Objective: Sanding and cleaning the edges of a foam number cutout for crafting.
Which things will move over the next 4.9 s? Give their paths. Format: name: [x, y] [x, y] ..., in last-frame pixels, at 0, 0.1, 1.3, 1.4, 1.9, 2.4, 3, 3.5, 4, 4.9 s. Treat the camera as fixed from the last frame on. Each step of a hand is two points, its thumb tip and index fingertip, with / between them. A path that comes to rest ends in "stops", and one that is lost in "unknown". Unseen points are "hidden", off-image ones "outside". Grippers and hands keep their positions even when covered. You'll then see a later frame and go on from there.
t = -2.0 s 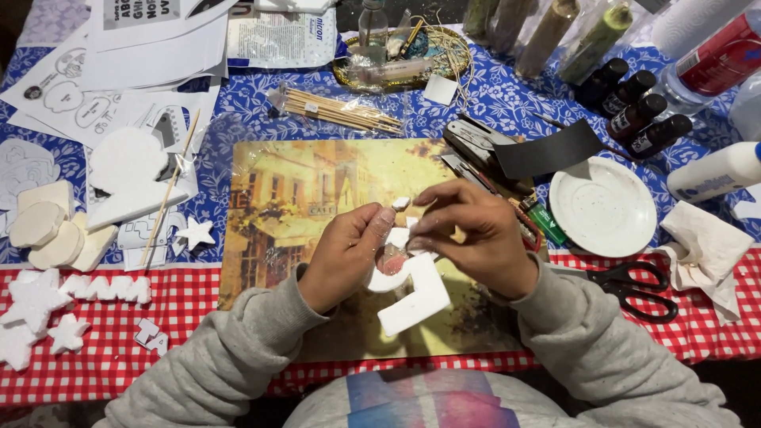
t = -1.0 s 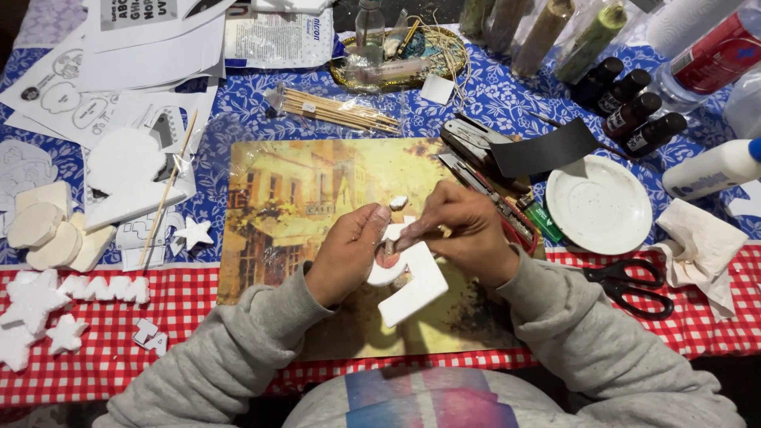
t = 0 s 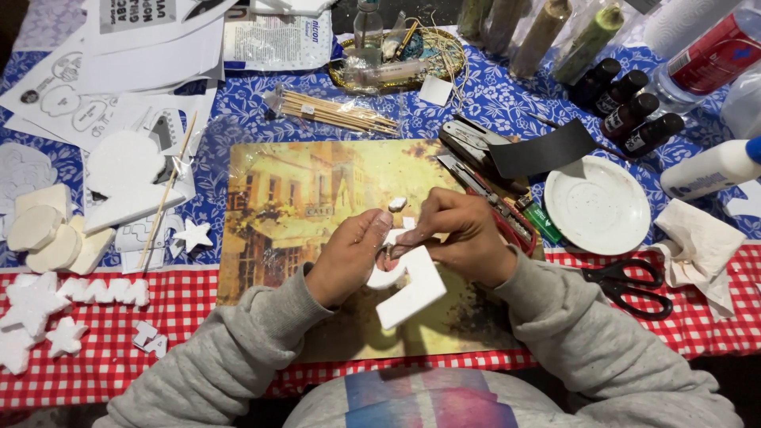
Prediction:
white foam number 5 cutout: [413, 260] [414, 256] [411, 252] [410, 255] [414, 253] [418, 253] [416, 245] stops
small tan sandpaper piece: [390, 251] [396, 245] [438, 196] [438, 198] [400, 240] hidden hidden [399, 232] [396, 246] hidden
left hand: [388, 218]/[402, 233] [386, 216]/[402, 232] [384, 211]/[401, 227] [382, 214]/[396, 233] [390, 219]/[405, 230] [390, 223]/[405, 236] [381, 223]/[396, 232] [382, 221]/[389, 236] [379, 220]/[385, 230] [378, 223]/[384, 231]
right hand: [415, 251]/[408, 239] [418, 243]/[416, 230] [449, 184]/[448, 185] [448, 188]/[448, 186] [416, 237]/[422, 228] [403, 256]/[424, 247] [405, 248]/[423, 242] [412, 231]/[420, 230] [402, 244]/[415, 237] [408, 239]/[423, 238]

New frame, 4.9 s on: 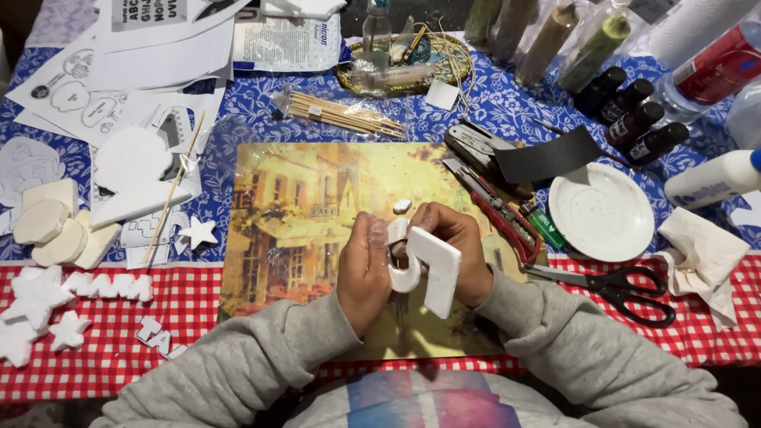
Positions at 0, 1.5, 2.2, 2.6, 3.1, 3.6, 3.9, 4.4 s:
white foam number 5 cutout: [419, 245] [416, 236] [422, 255] [423, 257] [413, 240] [414, 198] [419, 193] [416, 207]
small tan sandpaper piece: hidden hidden hidden hidden [423, 194] [453, 169] [430, 207] [411, 234]
left hand: [381, 226]/[386, 233] [381, 224]/[397, 235] [390, 221]/[395, 234] [389, 219]/[394, 230] [381, 206]/[386, 212] [389, 220]/[382, 197] [395, 223]/[387, 219] [403, 244]/[389, 231]
right hand: [410, 242]/[425, 241] [403, 244]/[417, 241] [405, 242]/[401, 249] [401, 245]/[403, 254] [435, 202]/[427, 187] [468, 170]/[460, 166] [448, 225]/[441, 208] [411, 230]/[410, 219]

